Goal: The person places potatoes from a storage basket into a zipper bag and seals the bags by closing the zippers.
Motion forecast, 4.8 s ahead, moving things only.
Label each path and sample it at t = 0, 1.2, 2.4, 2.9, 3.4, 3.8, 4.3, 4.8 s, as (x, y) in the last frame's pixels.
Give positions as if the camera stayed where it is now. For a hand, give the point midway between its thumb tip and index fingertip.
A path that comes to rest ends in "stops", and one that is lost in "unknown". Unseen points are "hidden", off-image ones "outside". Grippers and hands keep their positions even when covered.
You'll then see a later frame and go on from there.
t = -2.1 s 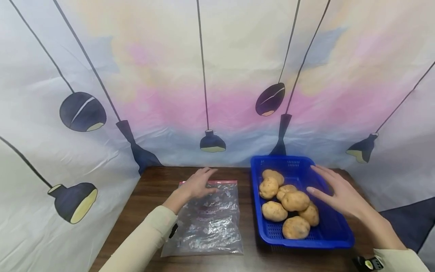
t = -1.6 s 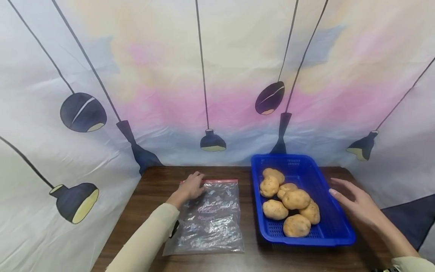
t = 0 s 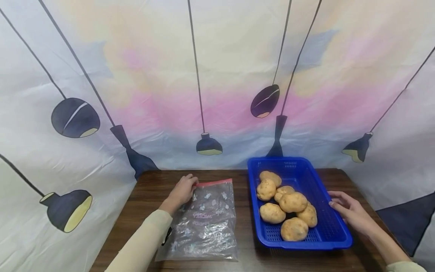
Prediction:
clear zipper bag with red seal: (201, 219) (209, 215) (231, 216) (233, 217) (233, 218) (233, 217) (234, 219) (235, 220)
left hand: (191, 187) (211, 176) (245, 182) (252, 188) (253, 190) (254, 191) stops
right hand: (325, 198) (325, 198) (325, 198) (325, 198) (325, 198) (325, 198) (325, 197) (297, 188)

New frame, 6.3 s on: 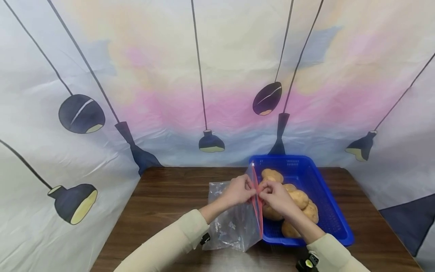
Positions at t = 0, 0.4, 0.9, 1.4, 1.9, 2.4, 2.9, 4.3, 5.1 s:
clear zipper bag with red seal: (234, 214) (231, 212) (230, 208) (227, 208) (227, 207) (227, 208) (227, 208) (227, 210) (229, 211)
large oval potato: (296, 199) (296, 199) (296, 199) (296, 199) (296, 199) (296, 199) (296, 199) (291, 195) (269, 182)
left hand: (248, 191) (238, 184) (222, 181) (216, 182) (225, 181) (228, 183) (230, 184) (231, 186) (235, 186)
right hand: (254, 194) (256, 189) (264, 193) (265, 195) (262, 194) (263, 194) (281, 188) (288, 193) (265, 181)

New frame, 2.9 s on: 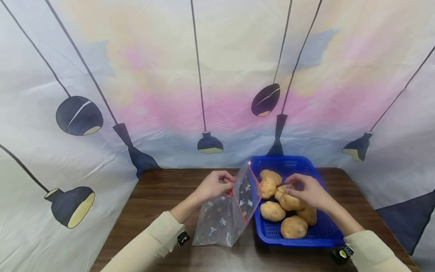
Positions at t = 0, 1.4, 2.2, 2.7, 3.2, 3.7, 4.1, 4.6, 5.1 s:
large oval potato: (292, 201) (289, 195) (268, 182) (257, 186) (252, 194) (244, 203) stops
right hand: (280, 189) (286, 194) (264, 182) (252, 185) (250, 186) (260, 188) (266, 201) (264, 208) (265, 207)

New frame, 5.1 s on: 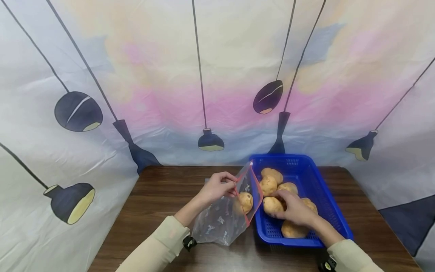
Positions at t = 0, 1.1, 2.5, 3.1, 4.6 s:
large oval potato: (243, 202) (242, 203) (237, 207) (235, 208) (232, 208)
smooth oval potato: (274, 206) (253, 172) (247, 189) (247, 191) (246, 194)
right hand: (265, 206) (250, 173) (262, 173) (272, 178) (282, 203)

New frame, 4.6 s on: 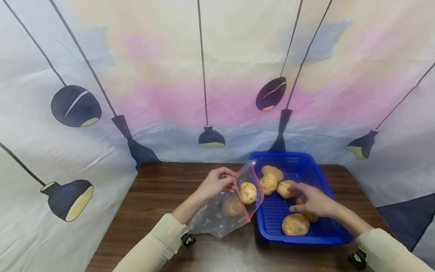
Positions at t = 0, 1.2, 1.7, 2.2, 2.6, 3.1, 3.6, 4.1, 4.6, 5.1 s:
large oval potato: (233, 206) (231, 206) (232, 205) (231, 205) (230, 206) (229, 206) (226, 206) (226, 207) (224, 205) (221, 204)
smooth oval potato: (248, 193) (248, 195) (248, 194) (248, 195) (248, 197) (247, 197) (245, 200) (244, 200) (242, 201) (239, 200)
round potato with dark marks: (296, 224) (286, 204) (270, 182) (254, 173) (250, 172) (248, 173) (247, 175) (246, 176) (245, 177) (243, 177)
left hand: (230, 179) (229, 177) (231, 176) (231, 176) (230, 177) (230, 176) (230, 175) (229, 175) (227, 171) (227, 169)
right hand: (284, 201) (279, 200) (268, 179) (253, 170) (249, 171) (248, 172) (248, 173) (268, 172) (279, 179) (290, 193)

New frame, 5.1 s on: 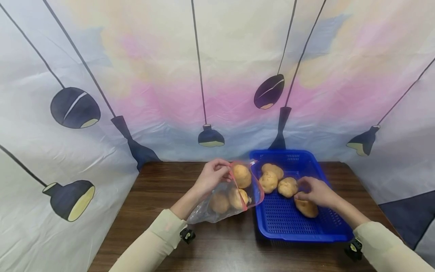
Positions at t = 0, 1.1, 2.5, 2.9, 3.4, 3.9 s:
large oval potato: (220, 203) (215, 203) (214, 203) (213, 204) (213, 203) (209, 204)
smooth oval potato: (238, 199) (233, 200) (233, 200) (231, 201) stops
oblong potato: (307, 206) (303, 204) (263, 186) (249, 184) (248, 186) (250, 193)
right hand: (290, 191) (292, 201) (256, 179) (244, 177) (242, 181) (243, 187)

